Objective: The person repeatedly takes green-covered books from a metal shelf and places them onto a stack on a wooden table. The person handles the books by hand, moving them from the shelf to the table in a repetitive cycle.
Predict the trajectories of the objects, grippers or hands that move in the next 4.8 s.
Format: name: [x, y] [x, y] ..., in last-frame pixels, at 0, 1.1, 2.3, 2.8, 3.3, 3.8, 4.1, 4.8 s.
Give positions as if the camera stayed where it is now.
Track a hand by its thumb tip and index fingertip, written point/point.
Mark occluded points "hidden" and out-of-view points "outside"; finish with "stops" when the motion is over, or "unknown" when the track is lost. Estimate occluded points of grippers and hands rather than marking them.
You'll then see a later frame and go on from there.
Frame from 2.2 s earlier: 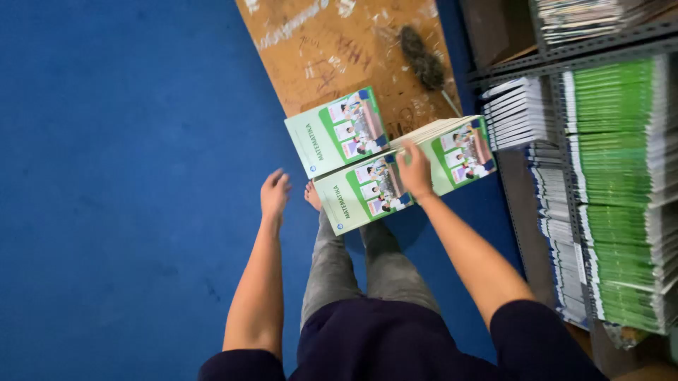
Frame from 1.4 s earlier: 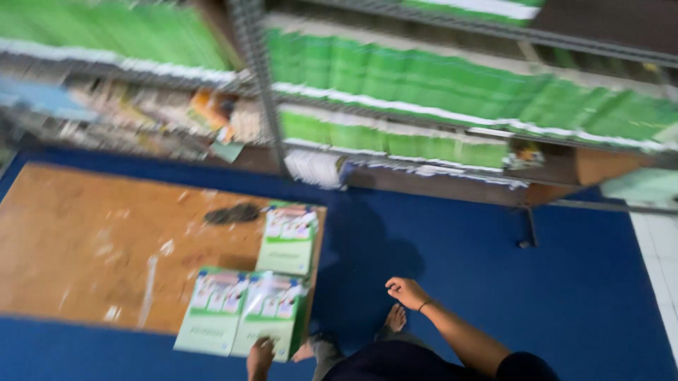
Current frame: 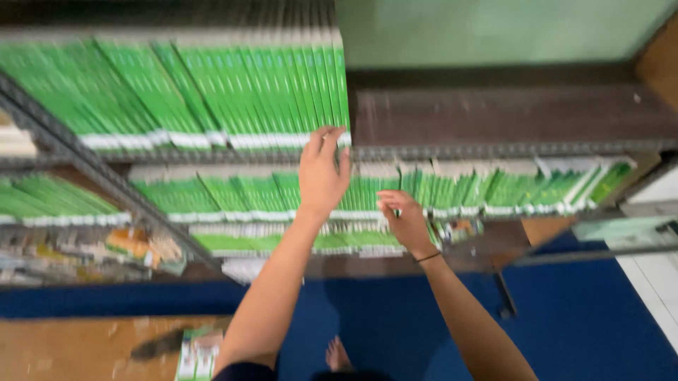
green Matematika textbooks: [339, 90] [361, 43] [419, 127] [372, 213] [298, 360] outside outside outside
left hand: [345, 152]/[342, 128] [383, 57]/[374, 22] [394, 132]/[426, 120] [351, 231]/[374, 208] outside outside outside outside
right hand: [380, 203]/[380, 194] [365, 123]/[368, 99] [496, 144]/[503, 129] [424, 202]/[406, 186] [329, 311]/[306, 293] outside outside outside

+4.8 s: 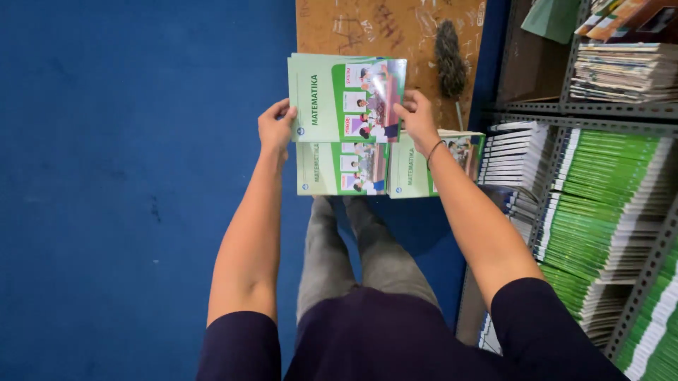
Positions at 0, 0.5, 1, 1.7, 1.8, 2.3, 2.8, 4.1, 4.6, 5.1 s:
green Matematika textbooks: [347, 101] [344, 88] [345, 86] [342, 85] [344, 86] [339, 94] stops
left hand: [296, 109]/[295, 100] [295, 94]/[292, 86] [297, 93]/[293, 84] [297, 94]/[293, 85] [297, 95]/[293, 87] [278, 129]/[273, 123] [273, 235]/[270, 231] outside outside outside
right hand: [394, 106]/[398, 95] [382, 94]/[386, 84] [386, 92]/[390, 84] [382, 97]/[384, 83] [381, 98]/[385, 83] [403, 140]/[421, 126] [415, 283]/[420, 276] outside outside outside

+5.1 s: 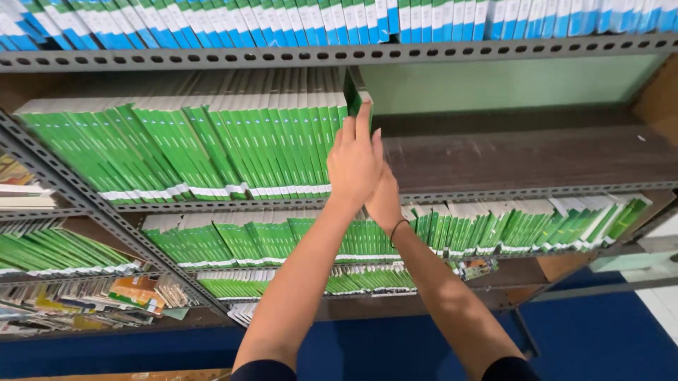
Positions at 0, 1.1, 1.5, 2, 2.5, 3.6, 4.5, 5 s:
green Matematika textbooks: [359, 125] [386, 160] [401, 210] [389, 319] outside outside outside outside
left hand: [380, 133]/[367, 101] [391, 176]/[412, 165] [385, 219]/[417, 198] [361, 353]/[378, 326] outside outside outside outside
right hand: [357, 177]/[363, 159] [455, 205]/[455, 187] [493, 228]/[491, 210] [440, 284]/[420, 275] outside outside outside outside

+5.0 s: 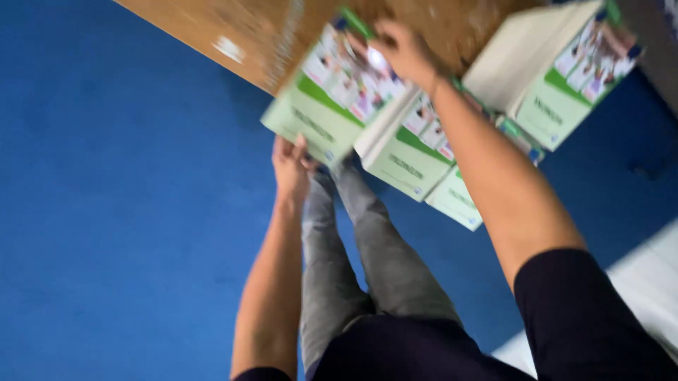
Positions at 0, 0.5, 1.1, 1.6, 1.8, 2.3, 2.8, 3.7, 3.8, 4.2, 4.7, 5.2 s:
green Matematika textbooks: [334, 90] [349, 84] [346, 88] [350, 90] [346, 85] [344, 92] stops
left hand: [303, 135]/[296, 121] [324, 116]/[319, 113] [326, 130]/[315, 132] [322, 127]/[313, 130] [320, 124]/[312, 126] [320, 143]/[313, 142] [287, 236]/[280, 230] [498, 314]/[490, 306] [502, 316]/[493, 310] [510, 300]/[509, 299] outside unknown
right hand: [372, 44]/[376, 37] [371, 48]/[379, 59] [375, 55]/[374, 43] [376, 58]/[380, 49] [374, 54]/[377, 43] [385, 32]/[390, 25] [471, 251]/[462, 247] unknown

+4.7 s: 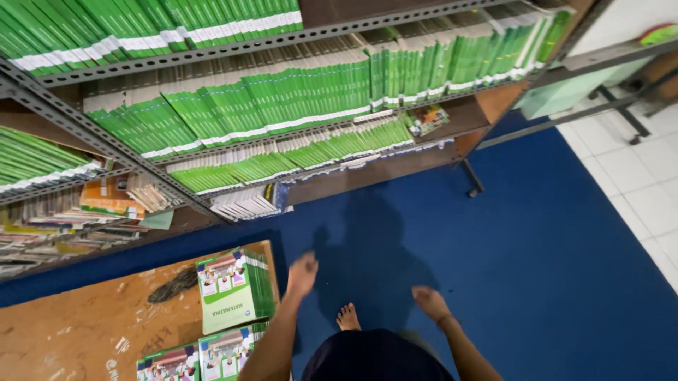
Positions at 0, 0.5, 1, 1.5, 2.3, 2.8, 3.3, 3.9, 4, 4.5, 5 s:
green Matematika textbooks: [293, 13] [293, 13] [293, 13] outside outside outside [373, 29] [318, 162] [305, 211] outside outside
left hand: [317, 261]/[314, 252] outside outside outside outside outside [385, 6]/outside [301, 241]/[299, 192] [257, 352]/[269, 265] outside outside
right hand: [414, 296]/[412, 292] [372, 104]/[368, 95] outside [315, 1]/outside outside outside [461, 10]/outside [357, 130]/[337, 120] [336, 173]/[312, 164] outside outside

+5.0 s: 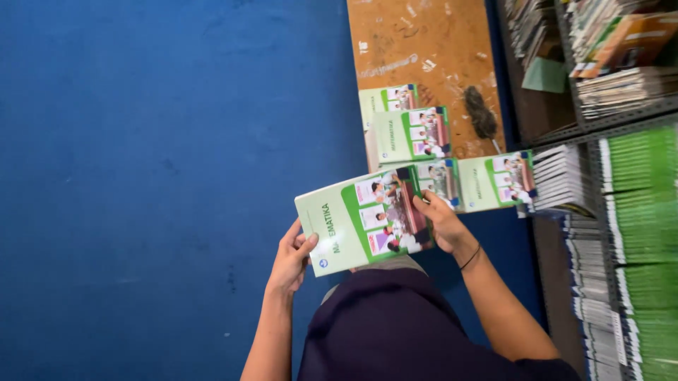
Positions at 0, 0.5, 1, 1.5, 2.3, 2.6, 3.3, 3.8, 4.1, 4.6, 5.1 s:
green Matematika textbooks: [364, 219] [359, 88] [391, 44] [392, 92] [390, 100] [390, 102] [390, 103] [390, 104] [394, 93] stops
left hand: [318, 236]/[313, 212] [314, 95]/[313, 85] [353, 49]/[352, 43] [367, 92]/[364, 87] [366, 106]/[361, 101] [365, 117]/[360, 106] [368, 109]/[363, 103] [367, 103]/[361, 98] [350, 98]/[347, 99] [327, 97]/[325, 97] [390, 174]/[391, 171]
right hand: [414, 200]/[402, 192] [412, 91]/[405, 90] [425, 53]/[425, 55] [420, 96]/[423, 98] [418, 99]/[422, 104] [416, 96]/[420, 100] [416, 99]/[420, 102] [417, 100]/[423, 101] [424, 75]/[429, 72] [432, 144]/[433, 147] [419, 309]/[420, 306]

